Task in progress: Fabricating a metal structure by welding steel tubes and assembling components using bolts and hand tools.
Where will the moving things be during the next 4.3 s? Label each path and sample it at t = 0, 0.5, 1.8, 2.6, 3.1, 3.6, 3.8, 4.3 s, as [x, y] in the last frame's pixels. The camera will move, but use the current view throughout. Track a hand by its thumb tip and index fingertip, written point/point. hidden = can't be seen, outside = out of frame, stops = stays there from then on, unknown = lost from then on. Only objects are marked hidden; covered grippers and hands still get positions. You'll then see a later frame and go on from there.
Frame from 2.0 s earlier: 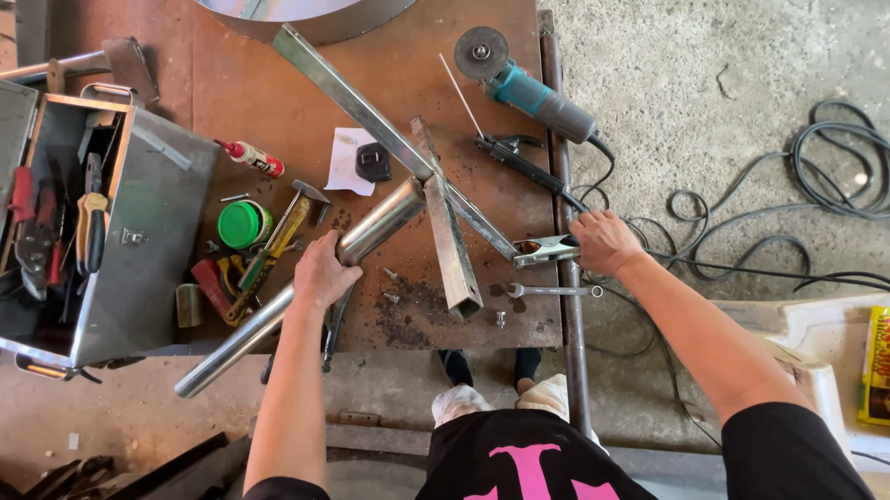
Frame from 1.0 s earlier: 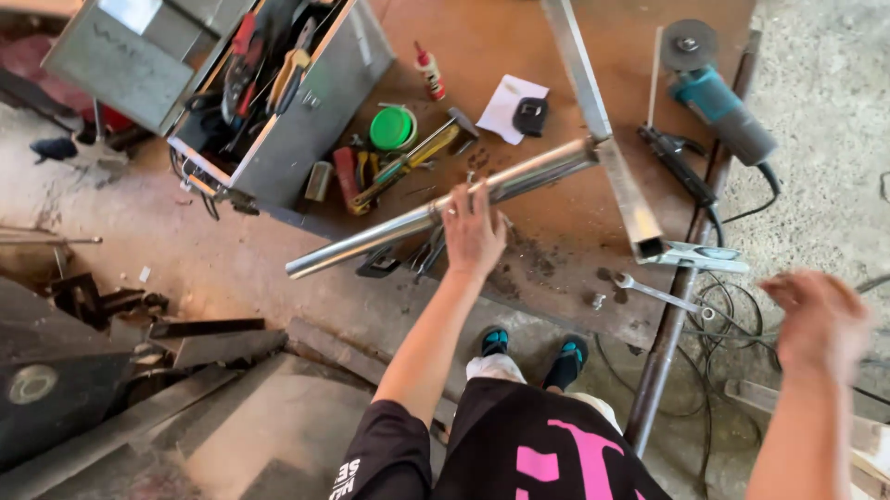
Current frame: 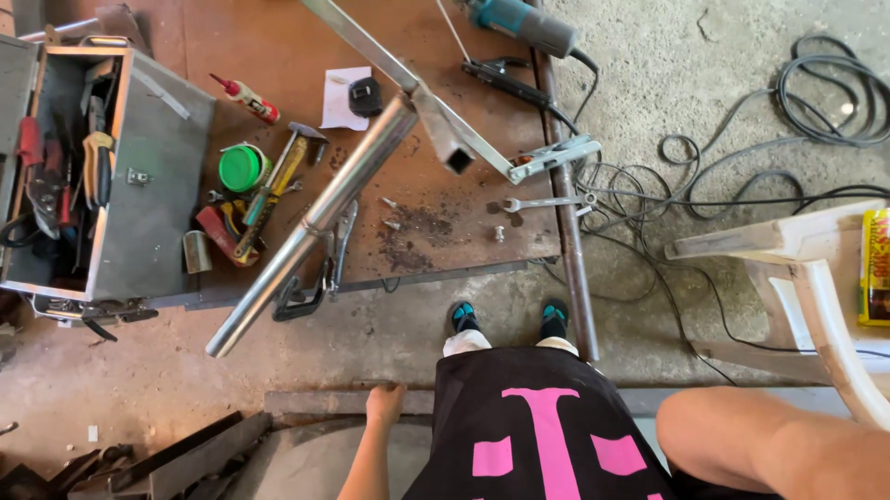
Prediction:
welded steel cross frame with round pipe: [400, 114] [400, 114] [400, 114] [400, 114] [400, 114] [400, 114] [400, 114] [431, 119]
green-handled screwdriver: [259, 203] [259, 203] [259, 203] [259, 203] [250, 183] [363, 249] [465, 275] [531, 270]
left hand: [405, 381]/[398, 383] [475, 284]/[469, 282] [517, 167]/[456, 147] [278, 207]/[256, 200] [277, 192]/[265, 200] [402, 303]/[398, 295] [401, 248]/[380, 240] [411, 179]/[385, 168]
right hand: outside/[849, 262] [564, 243]/[561, 250] [545, 266]/[545, 271] [450, 295]/[458, 292] [418, 302]/[428, 300] [378, 277]/[384, 269] [466, 321]/[472, 291] [527, 266]/[494, 259]

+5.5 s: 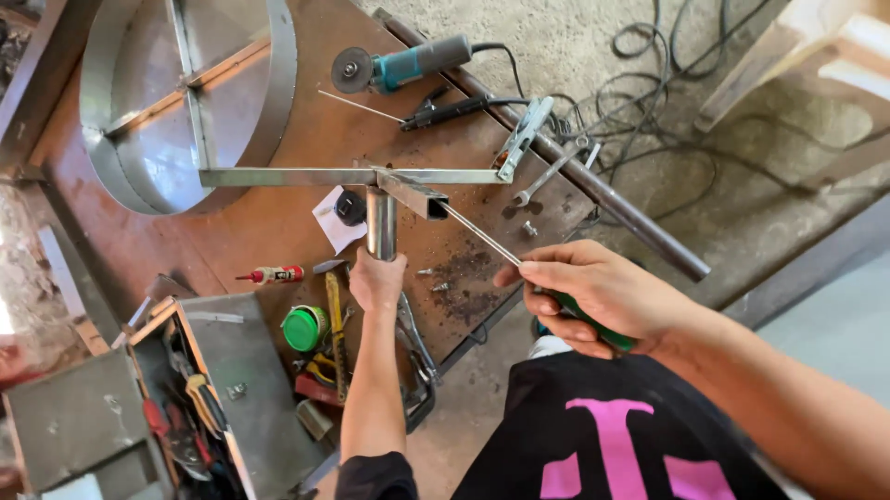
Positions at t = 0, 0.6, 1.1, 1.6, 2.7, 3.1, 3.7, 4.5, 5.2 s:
welded steel cross frame with round pipe: [380, 199] [341, 211] stops
green-handled screwdriver: [535, 276] [503, 320] [325, 344] [321, 320] stops
silver hex bolt: [356, 290] [356, 290] [356, 290] [356, 290] [356, 290] [356, 290] [356, 290] [356, 290] [326, 312]
left hand: [398, 255]/[375, 256] [415, 286]/[391, 279] [346, 329]/[349, 337] [332, 329]/[330, 335] [337, 311]/[341, 313] [363, 292]/[365, 288] [374, 300]/[382, 296] [360, 308]/[362, 303] [372, 295]/[377, 292]
right hand: [520, 264]/[498, 287] [520, 321]/[514, 312] [474, 362]/[475, 348] [546, 252]/[548, 245] [610, 224]/[621, 222] [644, 253]/[657, 242] [642, 287]/[654, 278] [663, 296]/[674, 287] [470, 307]/[473, 286]

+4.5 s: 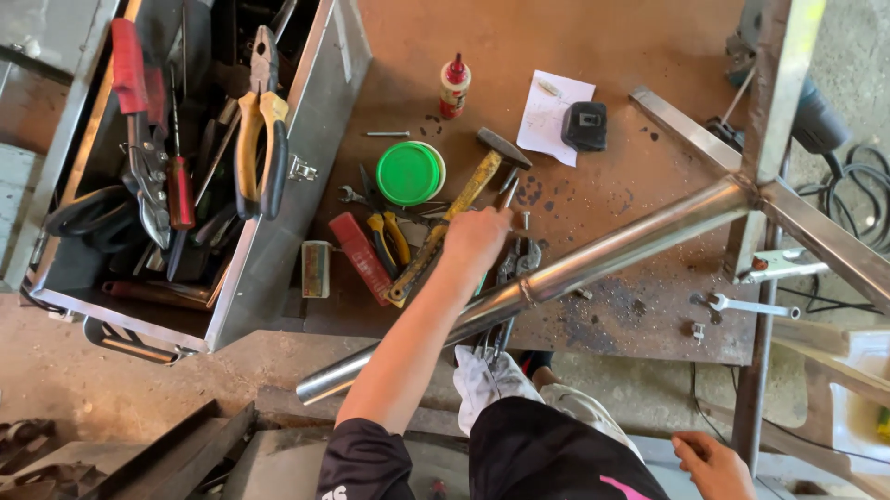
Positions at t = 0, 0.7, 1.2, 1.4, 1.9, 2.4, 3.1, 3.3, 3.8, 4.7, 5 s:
silver hex bolt: [583, 293] [583, 293] [583, 293] [583, 293] [583, 293] [608, 305] [673, 384] [679, 386] [697, 393] [671, 389] [685, 394]
silver hex bolt: [526, 219] [538, 233] [550, 247] [557, 255] [583, 291] [591, 292] stops
small silver hex nut: hidden hidden hidden hidden hidden hidden [658, 379] [658, 379] [677, 385] [653, 383] [676, 391]
left hand: [494, 224]/[497, 220] [520, 227]/[522, 228] [530, 206]/[525, 198] [530, 239]/[525, 233] [554, 286]/[547, 274] [598, 315]/[596, 303] [668, 393]/[671, 378] [678, 396]/[686, 381] [690, 400]/[695, 388] [668, 399]/[667, 386] [669, 398]/[668, 384]
right hand: [676, 443]/[677, 438] [608, 344]/[619, 327] [587, 305]/[599, 287] [604, 349]/[609, 338] [636, 398]/[637, 388] [653, 384]/[646, 376] [671, 386]/[656, 375] [675, 382]/[655, 382] [688, 393]/[671, 374] [666, 383]/[648, 394] [690, 398]/[675, 392]

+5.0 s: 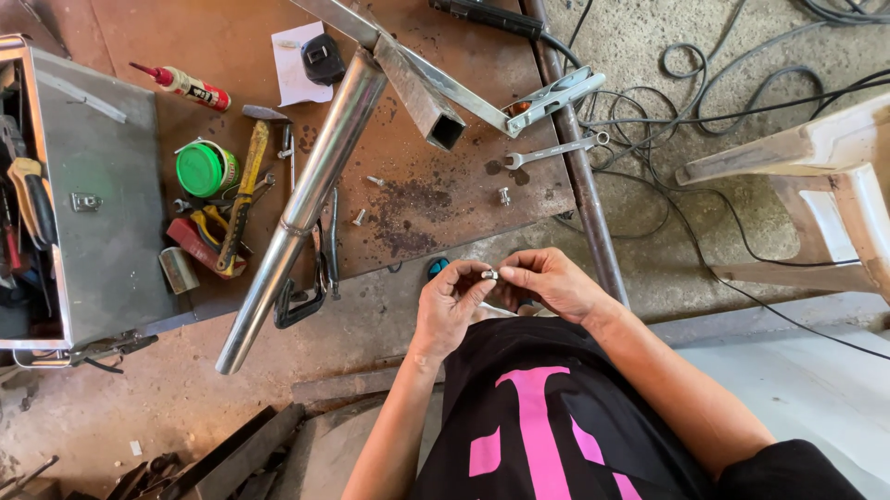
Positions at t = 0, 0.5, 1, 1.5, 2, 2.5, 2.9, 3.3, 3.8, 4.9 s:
silver hex bolt: [489, 275] [490, 272] [494, 281] [487, 282] [495, 279] [502, 275] [509, 273] [505, 276] hidden [495, 281]
left hand: [490, 284]/[488, 271] [493, 282]/[490, 266] [479, 273]/[488, 287] [464, 265]/[482, 296] [479, 267]/[486, 287] [489, 271]/[491, 275] [502, 268]/[497, 273] [496, 259]/[498, 276] [505, 271]/[494, 276] [486, 272]/[483, 281]

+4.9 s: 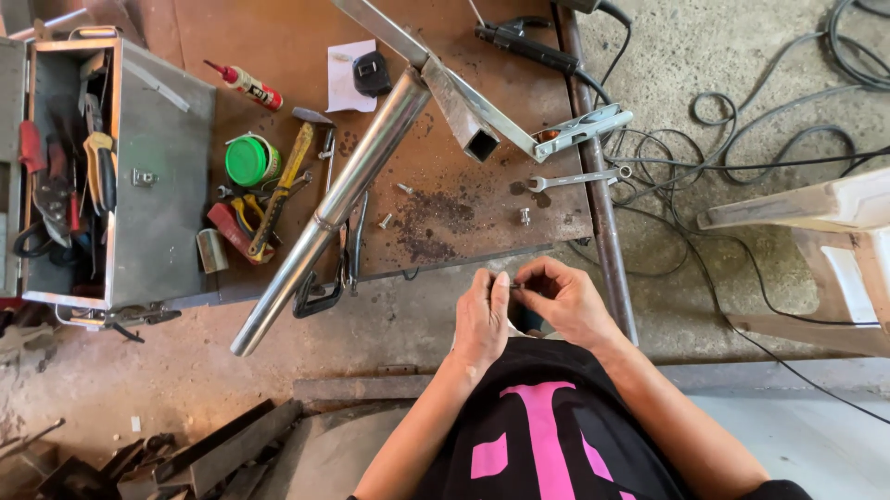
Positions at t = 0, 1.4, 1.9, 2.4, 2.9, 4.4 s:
silver hex bolt: [513, 286] [577, 266] [588, 263] [597, 257] [598, 254] [556, 250]
small silver hex nut: hidden [571, 267] [578, 264] [587, 258] [587, 253] [551, 254]
left hand: [505, 278]/[500, 287] [565, 275]/[569, 259] [579, 273]/[576, 257] [586, 269]/[584, 251] [585, 262]/[583, 247] [547, 272]/[541, 259]
right hand: [518, 294]/[518, 283] [590, 269]/[582, 261] [602, 268]/[585, 259] [612, 265]/[606, 250] [609, 270]/[616, 250] [571, 249]/[563, 238]

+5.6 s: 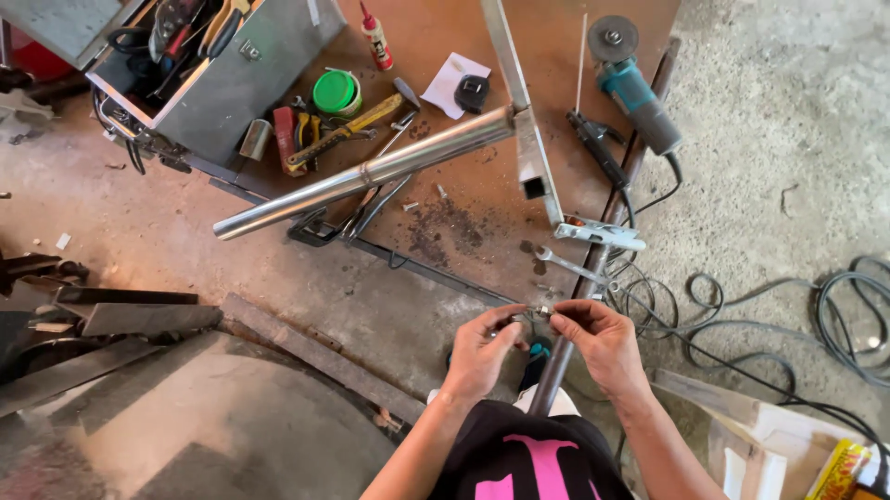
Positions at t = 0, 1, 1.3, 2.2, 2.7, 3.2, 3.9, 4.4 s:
silver hex bolt: [542, 311] [593, 201] [587, 199] [584, 193] [593, 194] [591, 195] [565, 191] [566, 190]
small silver hex nut: [542, 311] [589, 200] [583, 199] [581, 194] [589, 194] [584, 196] [561, 193] [560, 192]
left hand: [518, 326]/[525, 311] [576, 203]/[561, 198] [570, 208]/[566, 203] [569, 210]/[556, 203] [579, 216]/[567, 204] [582, 213]/[567, 199] [574, 212]/[562, 199] [572, 212]/[558, 199]
right hand: [559, 320]/[557, 308] [607, 211]/[604, 194] [601, 208]/[597, 194] [596, 203]/[594, 188] [601, 204]/[601, 185] [601, 207]/[591, 185] [578, 184]/[574, 201] [578, 179]/[580, 204]

